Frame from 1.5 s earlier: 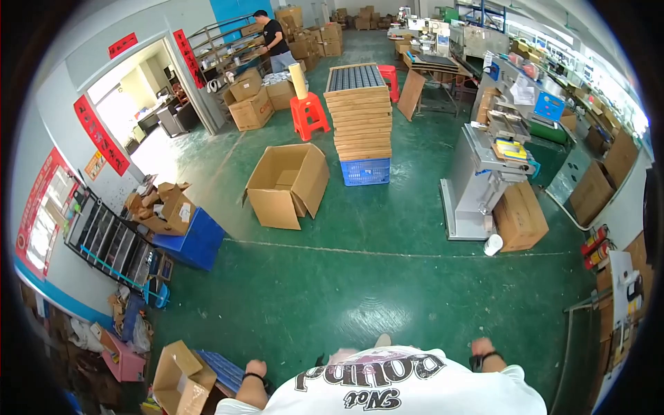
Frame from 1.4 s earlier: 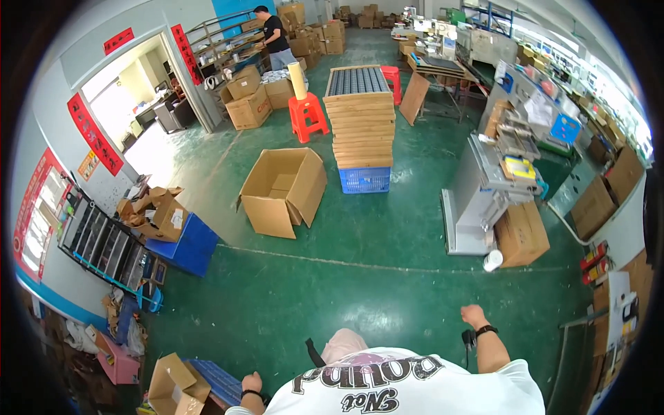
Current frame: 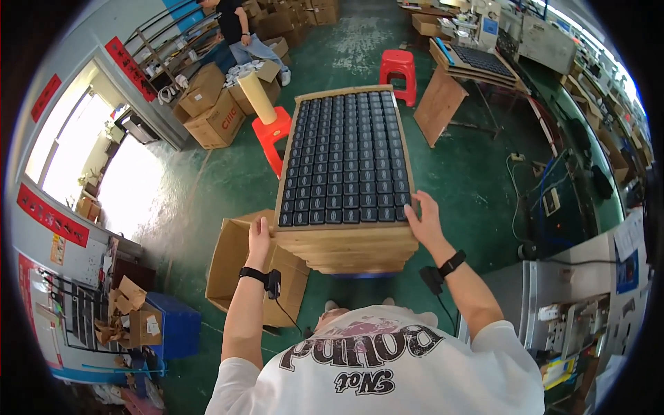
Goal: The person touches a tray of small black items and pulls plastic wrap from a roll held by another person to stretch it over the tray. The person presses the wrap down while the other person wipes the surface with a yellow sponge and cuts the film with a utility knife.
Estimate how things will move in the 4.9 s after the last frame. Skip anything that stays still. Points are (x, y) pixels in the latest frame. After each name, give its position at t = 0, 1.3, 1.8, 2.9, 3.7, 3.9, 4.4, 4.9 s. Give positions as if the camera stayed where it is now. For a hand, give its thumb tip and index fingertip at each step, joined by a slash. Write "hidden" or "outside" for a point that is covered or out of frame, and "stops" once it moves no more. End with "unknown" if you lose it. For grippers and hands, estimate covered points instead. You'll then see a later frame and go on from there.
left hand: (264, 217)/(264, 217) (288, 209)/(279, 203) (285, 211)/(276, 206) (277, 214)/(273, 211) stops

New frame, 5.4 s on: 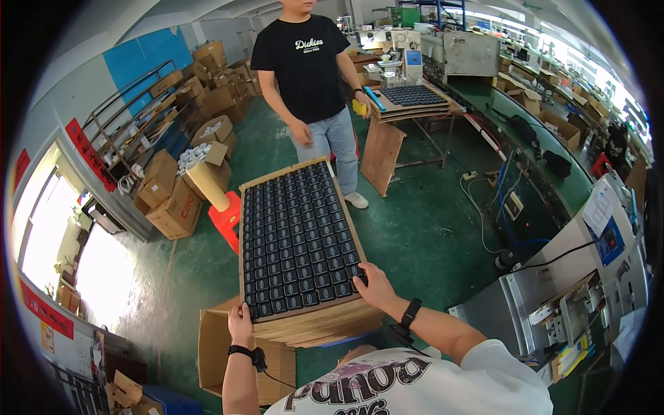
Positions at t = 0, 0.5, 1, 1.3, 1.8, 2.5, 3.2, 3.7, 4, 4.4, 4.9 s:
left hand: (244, 304)/(242, 305) (242, 304)/(240, 306) (240, 301)/(236, 301) (244, 306)/(241, 303) (248, 311)/(244, 308) (260, 318)/(248, 304) (255, 308)/(243, 296) (249, 309)/(239, 298) (250, 303)/(243, 292) (284, 285)/(279, 272) (249, 306)/(239, 292)
right hand: (356, 279)/(362, 264) (352, 280)/(359, 266) (351, 278)/(357, 267) (356, 280)/(362, 268) (363, 281)/(368, 268) (381, 271)/(391, 258) (364, 270)/(375, 260) (375, 264)/(377, 259) (367, 269)/(366, 272) (361, 264)/(365, 265) (356, 273)/(362, 268)

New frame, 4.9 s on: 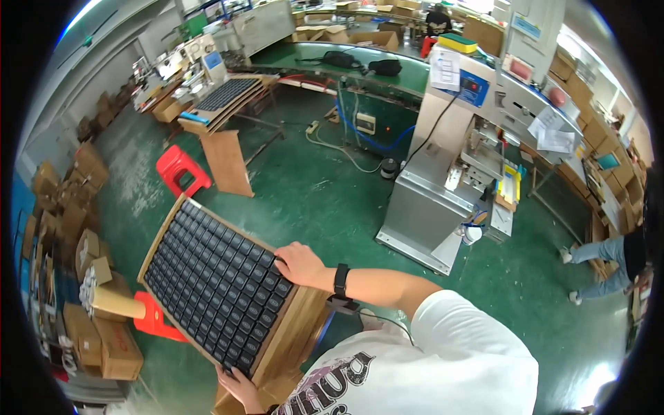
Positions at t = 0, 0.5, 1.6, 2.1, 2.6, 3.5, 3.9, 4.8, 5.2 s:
left hand: (231, 369)/(214, 366) (228, 368)/(212, 371) (224, 368)/(214, 369) (233, 354)/(217, 352) (226, 341)/(213, 339) (236, 371)/(223, 354) (223, 343)/(216, 345) (216, 332)/(203, 333) (222, 337)/(205, 335)
right hand: (277, 264)/(278, 256) (274, 272)/(273, 260) (272, 270)/(271, 259) (433, 313)/(434, 313) outside (496, 406)/(492, 410) (498, 410)/(493, 414) stops

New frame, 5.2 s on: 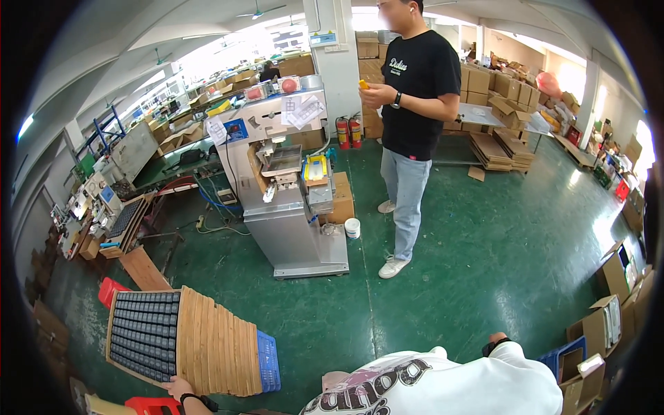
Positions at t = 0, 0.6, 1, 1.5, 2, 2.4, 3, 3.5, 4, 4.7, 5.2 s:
left hand: (170, 378)/(160, 384) (175, 377)/(166, 378) (175, 372)/(164, 375) (176, 377)/(165, 378) (180, 379)/(172, 380) (179, 381)/(168, 384) (191, 387)/(177, 389) (179, 392)/(175, 404) (176, 386)/(168, 394) (185, 375)/(166, 386) (185, 371)/(158, 376)
right hand: (488, 341)/(490, 341) (497, 375)/(499, 378) (485, 353)/(487, 354) (473, 326)/(476, 329) (461, 304)/(469, 311) (436, 297)/(440, 294) (295, 288)/(301, 290) (172, 290)/(169, 286) (174, 309)/(167, 302) (177, 289)/(172, 282) (191, 297)/(172, 287)

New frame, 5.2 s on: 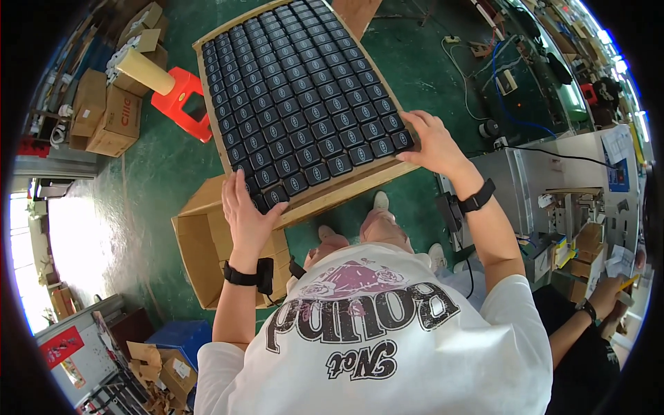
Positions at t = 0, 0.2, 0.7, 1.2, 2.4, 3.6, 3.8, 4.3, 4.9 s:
left hand: (280, 202)/(238, 169) (301, 198)/(281, 148) (304, 189)/(293, 137) (276, 211)/(263, 160) (261, 216)/(244, 172) (266, 195)/(240, 177) stops
right hand: (406, 155)/(405, 111) (399, 158)/(385, 110) (392, 159)/(372, 115) (328, 186)/(297, 152) (300, 198)/(271, 171) (397, 124)/(407, 109) stops

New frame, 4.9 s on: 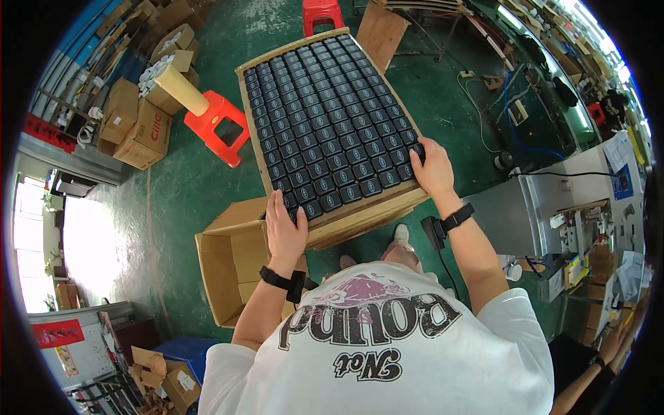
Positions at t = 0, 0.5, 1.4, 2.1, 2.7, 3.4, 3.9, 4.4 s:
small black square item with white oval logo: (418, 155) (418, 155) (430, 165) (470, 180) (489, 204) (462, 148) (434, 169) (428, 167)
right hand: (414, 152)/(421, 139) (423, 148)/(427, 137) (424, 172)/(432, 153) (429, 181)/(449, 147) (431, 207)/(452, 173) (440, 162)/(453, 142) (424, 172)/(434, 158) (419, 176)/(431, 153)

